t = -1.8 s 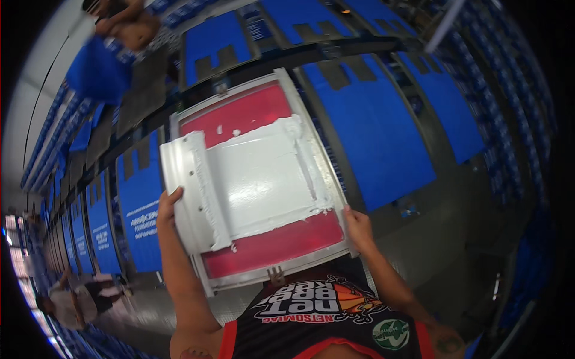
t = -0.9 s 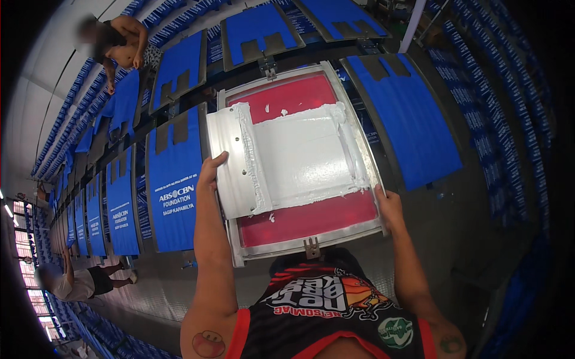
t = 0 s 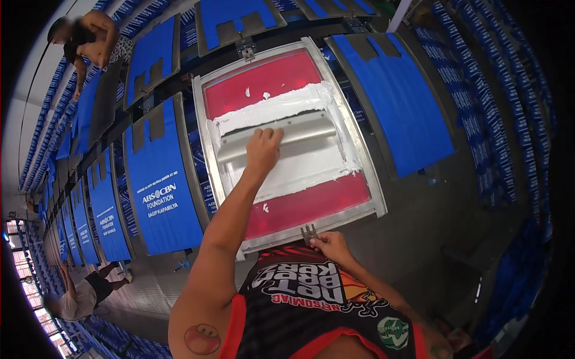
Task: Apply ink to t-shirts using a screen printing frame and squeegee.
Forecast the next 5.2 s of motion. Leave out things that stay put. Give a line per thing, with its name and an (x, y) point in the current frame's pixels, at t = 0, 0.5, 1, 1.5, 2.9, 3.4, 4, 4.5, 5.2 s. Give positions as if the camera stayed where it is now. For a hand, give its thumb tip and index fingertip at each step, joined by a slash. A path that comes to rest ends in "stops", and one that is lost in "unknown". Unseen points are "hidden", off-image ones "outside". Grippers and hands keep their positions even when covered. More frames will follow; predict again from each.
aluminum screen printing frame with red mesh: (283, 145) (282, 141) (281, 140) (281, 140) (285, 148) (281, 138) (283, 142) (284, 138) (398, 113)
metal squeegee: (277, 136) (287, 184) (288, 176) (286, 149) (262, 90) (282, 164) (275, 134) (217, 150) (359, 102)
left hand: (274, 138)/(280, 130) (280, 191)/(290, 177) (241, 187)/(243, 184) (238, 168)/(237, 162) (261, 98)/(258, 84) (277, 167)/(282, 156) (271, 138)/(275, 129) (208, 146)/(210, 145) (356, 96)/(349, 97)
right hand: (312, 241)/(313, 245) (319, 236)/(320, 227) (342, 152)/(336, 149) (337, 131)/(333, 129) (308, 241)/(311, 246) (306, 237)/(306, 239) (310, 238)/(313, 242) (377, 163)/(379, 168) (460, 140)/(452, 147)

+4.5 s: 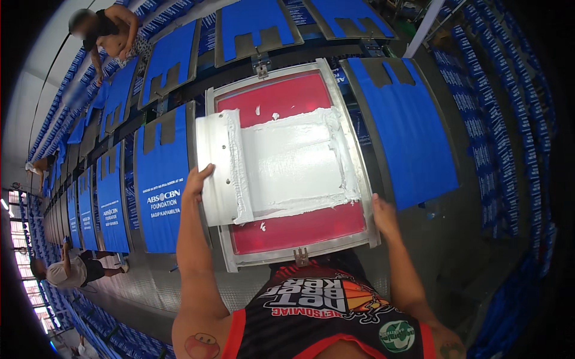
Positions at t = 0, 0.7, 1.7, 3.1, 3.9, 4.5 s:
aluminum screen printing frame with red mesh: (287, 162) (403, 145) (392, 140) (404, 137) (404, 137) (389, 143)
metal squeegee: (222, 168) (364, 135) (406, 119) (423, 179) (403, 101) (396, 96)
left hand: (214, 164)/(216, 162) (360, 129)/(354, 128) (402, 123)/(406, 116) (388, 181)/(389, 177) (378, 113)/(373, 103) (397, 104)/(394, 92)
right hand: (374, 196)/(376, 200) (462, 176)/(454, 182) (424, 224)/(420, 227) (444, 158)/(441, 154) (433, 108)/(430, 97) (423, 223)/(420, 228)

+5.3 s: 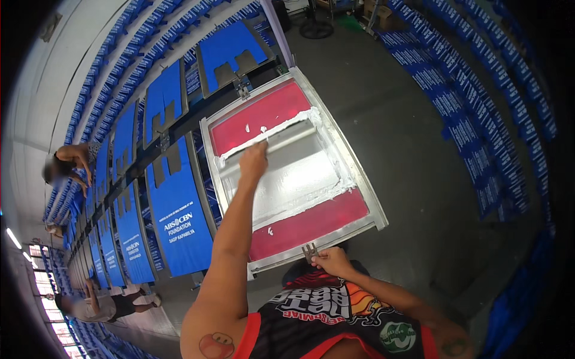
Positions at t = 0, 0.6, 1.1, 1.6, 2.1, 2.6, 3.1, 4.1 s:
aluminum screen printing frame with red mesh: (286, 169) (288, 167) (375, 107) (412, 63) (416, 61) (386, 98) (326, 102) (328, 109)
metal squeegee: (268, 149) (231, 182) (331, 122) (384, 73) (386, 80) (367, 155) (348, 150) (374, 142)
left hand: (265, 157)/(267, 150) (221, 183)/(223, 182) (326, 125)/(317, 124) (382, 77)/(371, 72) (385, 86)/(373, 77) (373, 185)/(360, 178) (356, 158)/(344, 161) (383, 145)/(378, 156)
right hand: (314, 258)/(314, 259) (368, 174)/(370, 180) (453, 130)/(446, 137) (480, 89)/(473, 94) (480, 88)/(472, 89) (426, 61)/(421, 63) (320, 27)/(322, 31) (275, 59)/(281, 62)

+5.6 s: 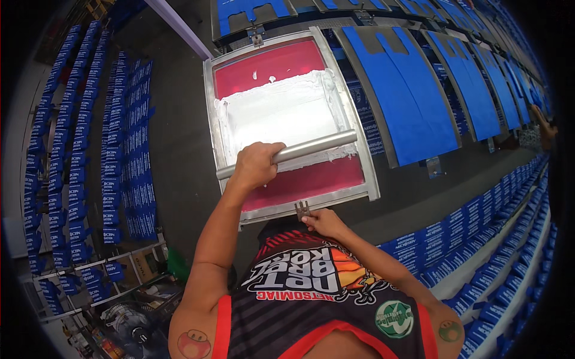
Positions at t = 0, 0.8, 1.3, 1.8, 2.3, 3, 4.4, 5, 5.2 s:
aluminum screen printing frame with red mesh: (284, 121) (279, 123) (279, 123) (279, 123) (283, 130) (284, 126) (413, 101) (412, 96) (403, 98)
metal squeegee: (287, 153) (276, 107) (285, 143) (278, 85) (264, 82) (272, 118) (358, 91) (392, 68) (404, 76)
left hand: (270, 162)/(282, 150) (239, 132)/(234, 127) (236, 156)/(238, 149) (254, 103)/(250, 93) (259, 91)/(257, 80) (262, 127)/(265, 117) (355, 93)/(347, 93) (390, 79)/(381, 68) (395, 81)/(396, 76)
right hand: (304, 218)/(306, 218) (328, 107)/(326, 102) (337, 133)/(331, 124) (314, 82)/(315, 66) (303, 223)/(307, 229) (303, 220)/(302, 222) (461, 135)/(454, 142) (448, 167)/(446, 170) (428, 183)/(423, 188)

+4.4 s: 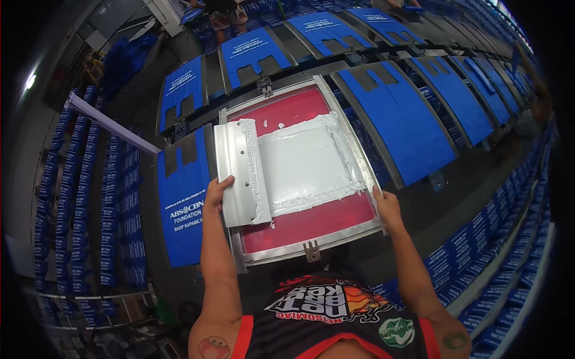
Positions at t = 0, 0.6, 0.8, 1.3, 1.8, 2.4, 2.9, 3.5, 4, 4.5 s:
metal squeegee: (241, 173) (269, 141) (290, 143) (301, 191) (312, 194) (309, 203) (302, 184) (276, 118) (304, 196) (286, 158)
left hand: (232, 178)/(233, 177) (264, 154)/(259, 144) (278, 152)/(279, 146) (284, 203)/(289, 190) (280, 216)/(279, 206) (266, 210)/(267, 204) (261, 198)/(262, 193) (278, 129)/(275, 121) (293, 199)/(296, 191) (282, 166)/(286, 156)
right hand: (373, 187)/(372, 195) (352, 230)/(356, 232) (328, 250)/(329, 255) (325, 248)/(325, 252) (346, 180)/(348, 172) (352, 179)/(347, 178) (343, 163)/(341, 162) (327, 251)/(334, 259) (324, 248)/(322, 251) (325, 250)/(325, 253)

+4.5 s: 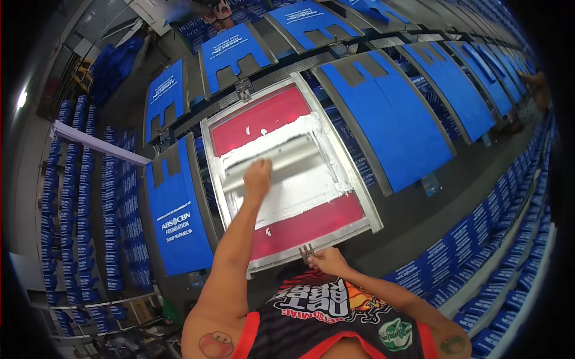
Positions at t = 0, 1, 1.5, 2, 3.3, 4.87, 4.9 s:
aluminum screen printing frame with red mesh: (283, 171) (376, 135) (388, 124) (392, 124) (391, 125) (391, 132) (392, 130)
metal squeegee: (270, 164) (324, 135) (349, 127) (381, 90) (386, 103) (378, 91) (378, 89)
left hand: (266, 172)/(270, 162) (316, 134)/(313, 135) (345, 124)/(340, 127) (381, 96)/(379, 91) (364, 118)/(361, 116) (381, 93)/(378, 84) (381, 93)/(377, 84)
right hand: (311, 257)/(311, 260) (444, 153)/(439, 159) (448, 135)/(444, 142) (436, 197)/(435, 203) (417, 98)/(412, 94) (432, 202)/(430, 207) (433, 202)/(430, 207)

